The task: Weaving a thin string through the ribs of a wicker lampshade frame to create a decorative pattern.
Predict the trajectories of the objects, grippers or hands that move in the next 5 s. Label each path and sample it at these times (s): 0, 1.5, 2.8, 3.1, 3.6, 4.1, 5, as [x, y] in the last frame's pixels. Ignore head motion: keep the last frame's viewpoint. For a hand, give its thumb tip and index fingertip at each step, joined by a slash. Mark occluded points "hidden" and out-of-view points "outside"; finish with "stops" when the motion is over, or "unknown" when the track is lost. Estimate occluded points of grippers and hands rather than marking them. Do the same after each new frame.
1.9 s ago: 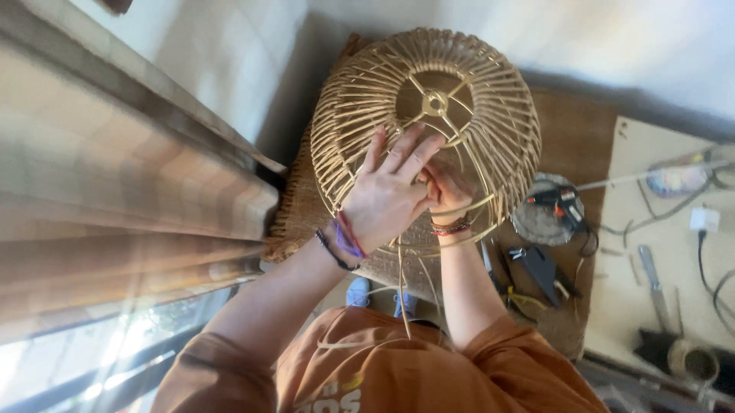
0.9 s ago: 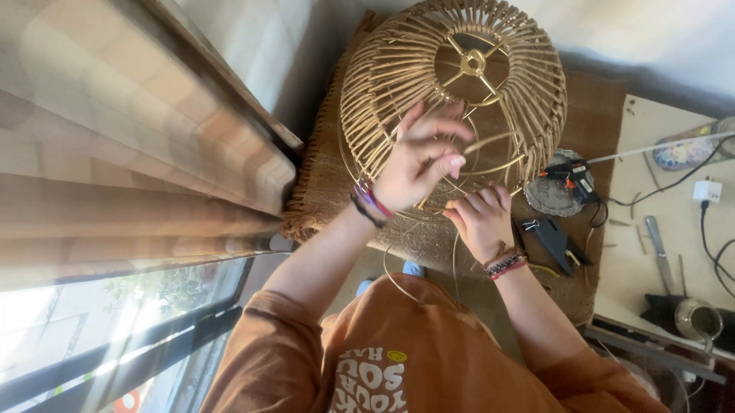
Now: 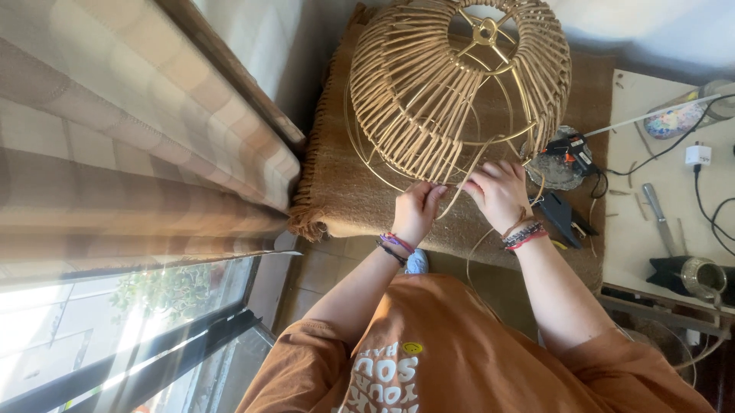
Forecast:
long thin tan weaving string: [452, 202] [445, 241] [464, 243] [473, 222] [503, 227] [527, 214] [511, 260]
left hand: [446, 188]/[441, 198] [443, 185]/[454, 195] [443, 186]/[448, 196] [445, 188]/[439, 199] [426, 197]/[422, 204] [428, 200]/[421, 208] [500, 60]/[483, 55]
right hand: [460, 186]/[473, 186] [439, 256]/[448, 272] [459, 237]/[440, 224] [449, 289]/[429, 266] [436, 185]/[436, 180] [434, 180]/[437, 181] [436, 184]/[430, 180]

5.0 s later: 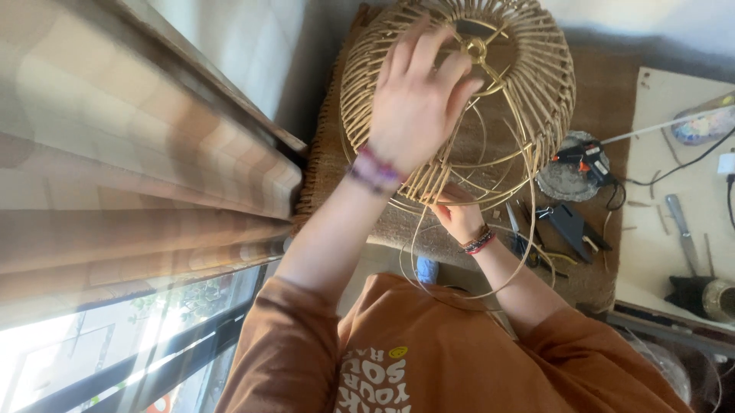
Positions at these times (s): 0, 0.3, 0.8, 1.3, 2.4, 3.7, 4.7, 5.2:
wicker lampshade with gold wire frame: [457, 96] [455, 94] [464, 80] [459, 85] [447, 96] [458, 98] [457, 96] [454, 91]
long thin tan weaving string: [505, 282] [489, 244] [427, 259] [437, 255] [483, 270] [561, 250] [446, 179] [432, 253]
left hand: [478, 91]/[462, 84] [474, 78]/[463, 101] [484, 74]/[471, 107] [485, 69]/[476, 79] [439, 237]/[431, 253] [438, 199]/[442, 215] stops
right hand: [430, 199]/[424, 195] [454, 133]/[455, 143] [426, 101]/[426, 74] [465, 210]/[456, 192] [447, 173]/[462, 169] [449, 216]/[470, 219] [473, 196]/[468, 163] [454, 278]/[460, 278]

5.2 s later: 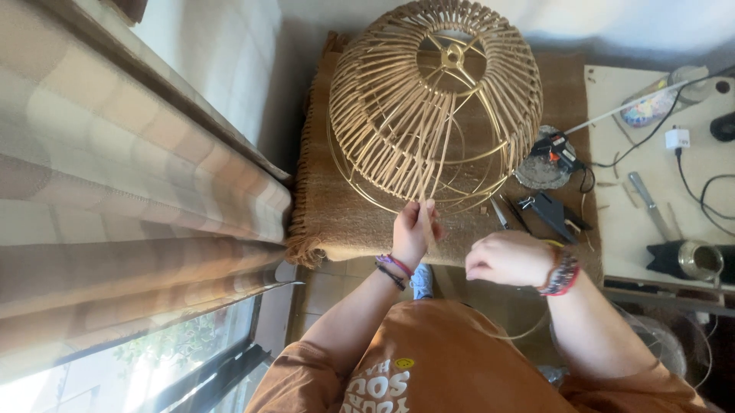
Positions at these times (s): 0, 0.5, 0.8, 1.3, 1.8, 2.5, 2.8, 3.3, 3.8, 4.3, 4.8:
long thin tan weaving string: [436, 250] [448, 258] [475, 205] [505, 169] [509, 165] [509, 160] [511, 163] [508, 160] [510, 160] [523, 160] [371, 231]
left hand: [429, 200]/[436, 215] [428, 209]/[431, 219] [431, 203]/[437, 215] [432, 205]/[441, 216] [447, 220]/[452, 228] [443, 213]/[453, 214] [438, 211]/[448, 205] [444, 212]/[451, 207] [437, 214]/[439, 191] [419, 218]/[436, 188] [450, 206]/[446, 179]
right hand: [463, 270]/[467, 270] [428, 214]/[434, 228] [490, 185]/[464, 179] [462, 87]/[460, 90] [463, 87]/[466, 88] [466, 83]/[471, 87] [466, 82]/[472, 86] [467, 84]/[468, 86] [467, 85]/[470, 86] [468, 86]/[470, 83] [478, 136]/[476, 137]

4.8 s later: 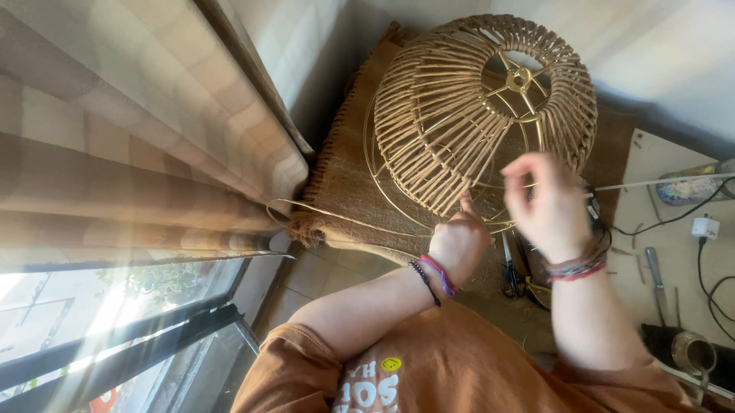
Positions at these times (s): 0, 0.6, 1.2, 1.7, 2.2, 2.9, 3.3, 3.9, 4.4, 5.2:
long thin tan weaving string: [379, 229] [378, 252] [515, 204] [548, 251] [486, 273] [372, 250] [439, 272] [441, 294] [415, 282] [420, 285]
left hand: [464, 228]/[468, 200] [488, 251]/[488, 234] [437, 166]/[489, 191] [463, 186]/[483, 183] [445, 229]/[456, 235] [445, 228]/[451, 241] [445, 222]/[454, 230] [442, 219]/[449, 230] [446, 215]/[452, 229] [446, 219]/[446, 232]
right hand: [516, 167]/[514, 168] [477, 214]/[484, 208] [498, 251]/[511, 259] [520, 210]/[511, 191] [497, 186]/[497, 183] [477, 193]/[491, 171] [485, 205]/[476, 205] [480, 198]/[478, 202] [407, 317]/[410, 324] [490, 188]/[455, 193]

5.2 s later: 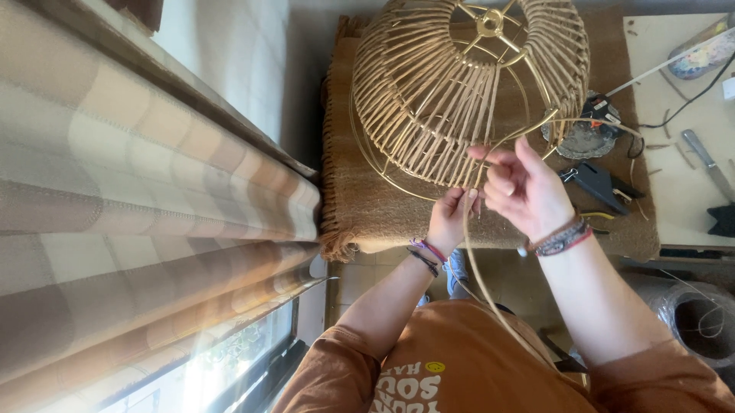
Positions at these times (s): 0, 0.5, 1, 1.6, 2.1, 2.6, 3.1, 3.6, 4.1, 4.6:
long thin tan weaving string: [473, 264] [449, 231] [457, 275] [464, 276] [489, 274] [482, 267] [476, 254] [467, 245] [459, 226] [461, 226]
left hand: [472, 189]/[477, 202] [464, 193]/[467, 197] [466, 192]/[468, 196] [459, 199]/[463, 197] [466, 211]/[467, 215] [470, 203]/[478, 205] [464, 194]/[474, 194] [467, 194]/[469, 200] [462, 201]/[452, 211] [475, 260]/[461, 224]
right hand: [507, 145]/[475, 163] [465, 169]/[442, 170] [440, 192]/[452, 131] [450, 193]/[451, 130] [460, 192]/[449, 134] [495, 154]/[485, 132] [492, 148]/[492, 125] [497, 143]/[499, 132] [457, 173]/[460, 184] [475, 163]/[474, 162]

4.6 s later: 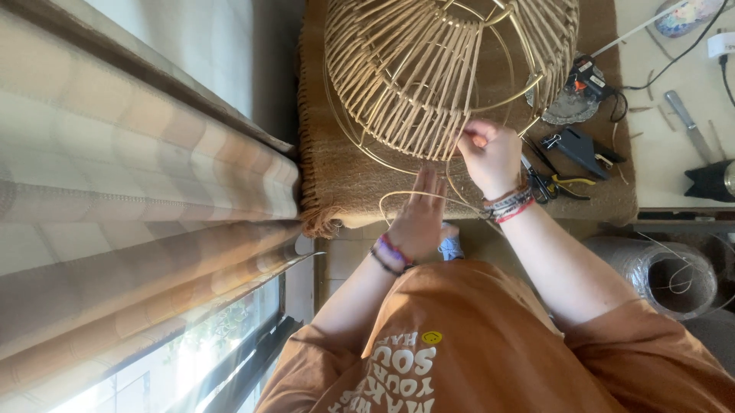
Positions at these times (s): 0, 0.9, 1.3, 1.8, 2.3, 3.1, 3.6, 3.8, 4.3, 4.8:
wicker lampshade with gold wire frame: [451, 50] [454, 46] [449, 50] [454, 62] [454, 68] [454, 63] [452, 69] [453, 71] [449, 50] [459, 27]
long thin tan weaving string: [442, 197] [553, 175] [587, 202] [527, 227] [496, 242] [475, 233] [418, 250] [461, 252] [519, 237] [472, 232]
left hand: [458, 232]/[443, 195] [446, 147]/[472, 162] [448, 162]/[469, 160] [456, 192]/[454, 182] [455, 192]/[462, 195] [452, 191]/[450, 187] [449, 189]/[448, 192] [447, 178]/[444, 182] [438, 179]/[430, 186] [500, 71]/[480, 73]
right hand: [456, 131]/[455, 130] [493, 174]/[471, 176] [542, 217]/[530, 251] [555, 239]/[536, 235] [481, 266]/[478, 267] [475, 253]/[462, 236] [472, 270]/[456, 251] [466, 187]/[465, 168] [446, 156]/[443, 154] [441, 122]/[449, 126]

